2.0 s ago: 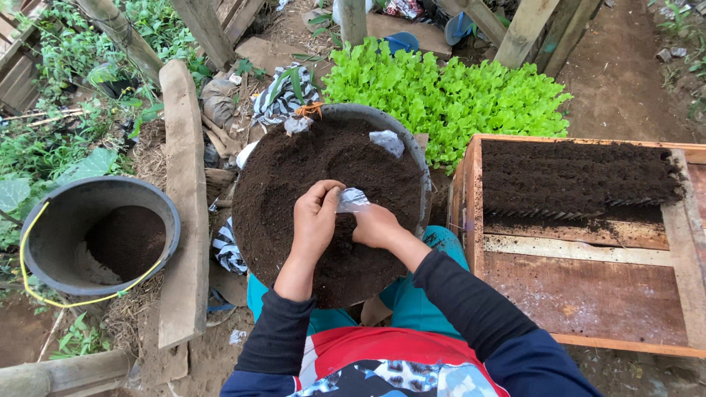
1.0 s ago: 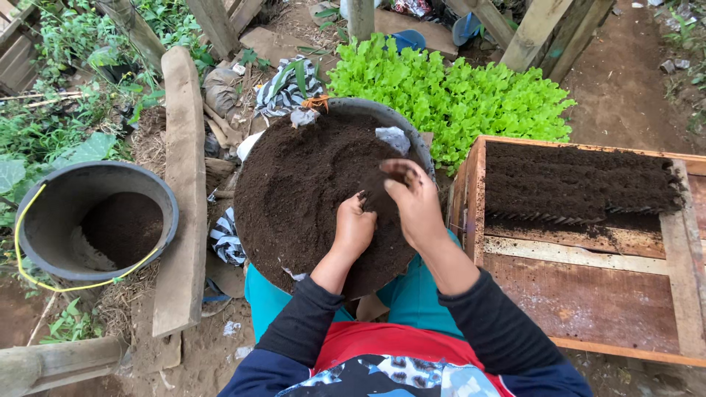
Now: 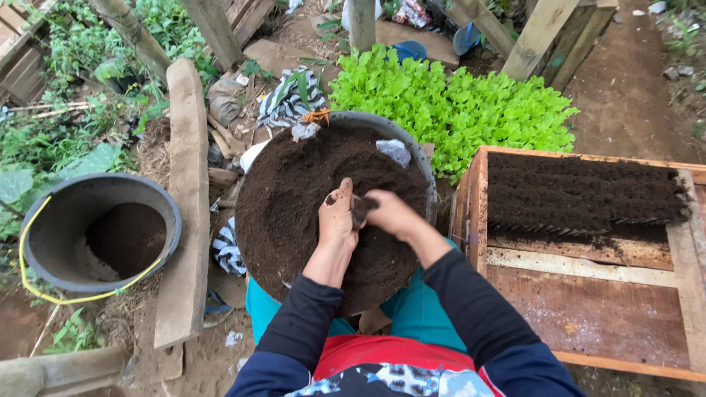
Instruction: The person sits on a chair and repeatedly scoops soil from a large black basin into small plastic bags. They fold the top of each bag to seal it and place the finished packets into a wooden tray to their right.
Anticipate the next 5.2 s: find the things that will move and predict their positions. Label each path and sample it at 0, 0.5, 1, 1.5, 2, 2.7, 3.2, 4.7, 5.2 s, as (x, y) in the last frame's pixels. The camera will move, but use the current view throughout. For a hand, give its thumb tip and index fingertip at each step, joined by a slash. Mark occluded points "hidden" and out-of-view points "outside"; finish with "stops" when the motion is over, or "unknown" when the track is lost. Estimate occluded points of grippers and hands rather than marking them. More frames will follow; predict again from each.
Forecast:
small clear plastic bag: (361, 208) (379, 213) (453, 202) (639, 228) (614, 222) hidden hidden hidden hidden
small clear plastic bag: hidden hidden hidden hidden hidden (393, 150) (409, 187) (355, 207) (374, 210)
left hand: (348, 179)/(354, 200) (348, 189)/(378, 195) (371, 183)/(404, 194) (383, 204)/(389, 213) (385, 209)/(393, 215) (374, 223)/(379, 231) (385, 207)/(384, 197) (342, 190)/(352, 184) (373, 215)/(379, 214)
right hand: (363, 215)/(357, 203) (382, 173)/(396, 157) (440, 206)/(449, 192) (641, 226)/(645, 227) (613, 217)/(617, 220) (402, 156)/(408, 153) (426, 192)/(418, 195) (345, 218)/(345, 210) (387, 160)/(391, 140)

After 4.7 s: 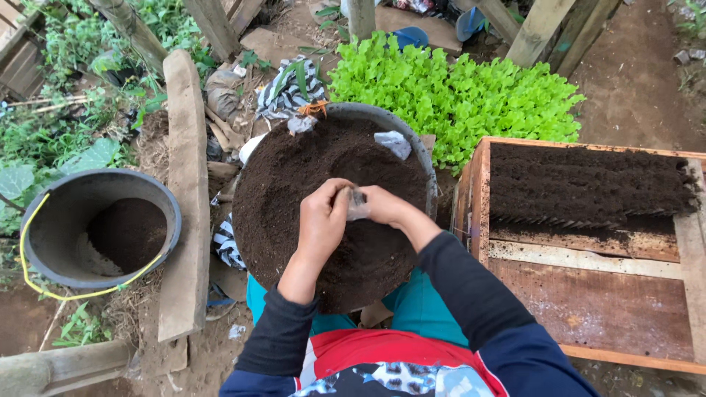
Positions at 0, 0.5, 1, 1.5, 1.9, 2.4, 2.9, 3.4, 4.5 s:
small clear plastic bag: (356, 204) (376, 206) (378, 206) (383, 216) (357, 213) (367, 213) (362, 208) (358, 208) (564, 172)
left hand: (343, 187)/(353, 181) (375, 211)/(381, 210) (380, 206)/(394, 202) (363, 191)/(374, 193) (344, 172)/(364, 186) (332, 193)/(365, 197) (338, 182)/(358, 192) (341, 175)/(360, 191) (384, 184)/(390, 190)
right hand: (347, 212)/(347, 205) (388, 155)/(393, 134) (396, 188)/(396, 170) (393, 228)/(388, 213) (357, 243)/(362, 217) (370, 167)/(385, 157) (383, 212)/(367, 202) (360, 227)/(363, 221) (561, 180)/(581, 166)

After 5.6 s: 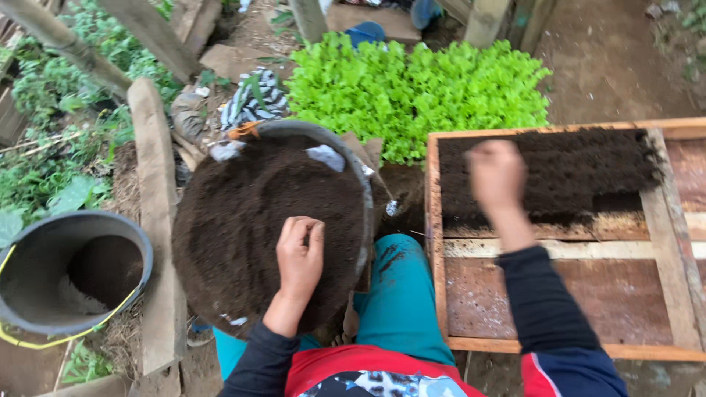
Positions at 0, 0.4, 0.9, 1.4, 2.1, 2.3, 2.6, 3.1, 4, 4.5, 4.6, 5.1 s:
small clear plastic bag: hidden (316, 159) (309, 209) (303, 241) (313, 351) (313, 351) (313, 351) (302, 331) (321, 208) (306, 245) (297, 243) (285, 259)
left hand: (319, 223)/(320, 226) (294, 247)/(299, 250) (299, 234)/(298, 220) (312, 234)/(316, 239) (266, 237)/(276, 250) (272, 239)/(280, 251) (262, 239)/(270, 251) (258, 240)/(266, 250) (292, 234)/(304, 227) (309, 242)/(310, 246) (310, 241)/(313, 247) (291, 257)/(293, 247)
right hand: (477, 155)/(474, 152) (333, 158)/(340, 158) (340, 195)/(335, 201) (311, 240)/(312, 232) (325, 323)/(326, 318) (325, 210)/(328, 210) (321, 201)/(325, 199) (309, 309)/(312, 308) (345, 199)/(345, 197) (329, 233)/(331, 226) (308, 252)/(307, 244) (303, 253)/(299, 255)

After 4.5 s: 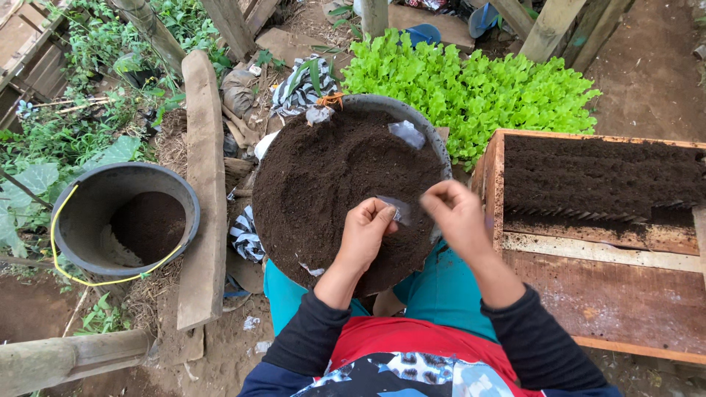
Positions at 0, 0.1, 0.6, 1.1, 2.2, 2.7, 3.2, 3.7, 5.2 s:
small clear plastic bag: (394, 210) (391, 205) (383, 217) (345, 201) (373, 205) (374, 211) (363, 203) (373, 205) (657, 216)
left hand: (394, 208)/(394, 213) (397, 208)/(398, 213) (383, 217)/(388, 207) (336, 192)/(332, 176) (378, 210)/(389, 201) (355, 179)/(371, 185) (341, 168)/(363, 189) (341, 186)/(372, 187) (375, 179)/(381, 186)
right hand: (423, 199)/(424, 194) (401, 214)/(401, 207) (397, 214)/(392, 216) (354, 203)/(355, 189) (392, 190)/(390, 169) (384, 222)/(375, 202) (380, 211)/(375, 195) (376, 162)/(387, 142) (652, 215)/(653, 213)

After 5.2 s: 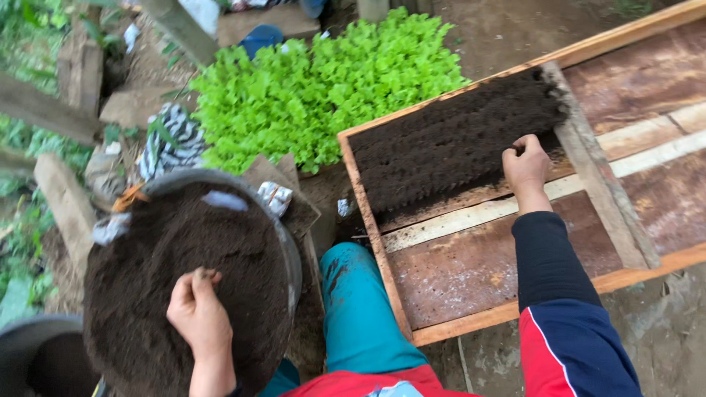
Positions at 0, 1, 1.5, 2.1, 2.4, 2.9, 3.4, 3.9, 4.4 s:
small clear plastic bag: hidden (215, 213) (224, 286) (215, 321) (218, 330) (215, 304) (181, 325) (171, 339) (220, 291)
left hand: (198, 274)/(209, 277) (168, 313)/(185, 317) (226, 295)/(229, 294) (193, 305)/(213, 328) (204, 306)/(218, 328) (219, 307)/(218, 310) (164, 320)/(160, 319) (156, 323)/(155, 304) (219, 292)/(229, 288)
right hand: (513, 151)/(514, 148) (226, 209)/(230, 204) (235, 281)/(234, 271) (222, 312)/(222, 305) (206, 327)/(206, 318) (227, 303)/(218, 298) (203, 252)/(214, 227) (176, 273)/(176, 268) (173, 276)/(165, 252)

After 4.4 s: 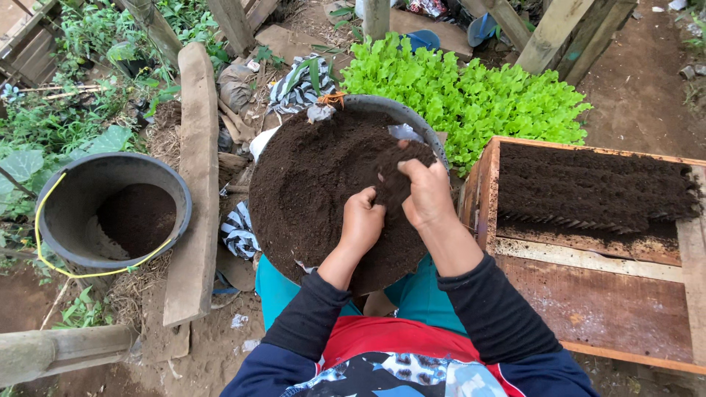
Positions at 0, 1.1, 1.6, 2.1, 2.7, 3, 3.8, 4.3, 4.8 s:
small clear plastic bag: (377, 202) (361, 200) (369, 204) (368, 202) (590, 177) (670, 227) hidden hidden hidden
small clear plastic bag: hidden hidden hidden hidden hidden hidden hidden (401, 135) (400, 170)
left hand: (376, 202)/(386, 203) (349, 165)/(362, 185) (338, 183)/(365, 192) (335, 179)/(364, 184) (368, 179)/(378, 184) (377, 181)/(385, 190) (383, 193)/(389, 194) (355, 207)/(363, 211) (377, 186)/(380, 185)
right hand: (394, 162)/(400, 143) (376, 225)/(389, 202) (382, 155)/(394, 141) (381, 169)/(392, 159) (592, 181)/(607, 173) (671, 225)/(681, 228) (523, 153)/(524, 151) (410, 138)/(413, 139) (419, 169)/(416, 172)

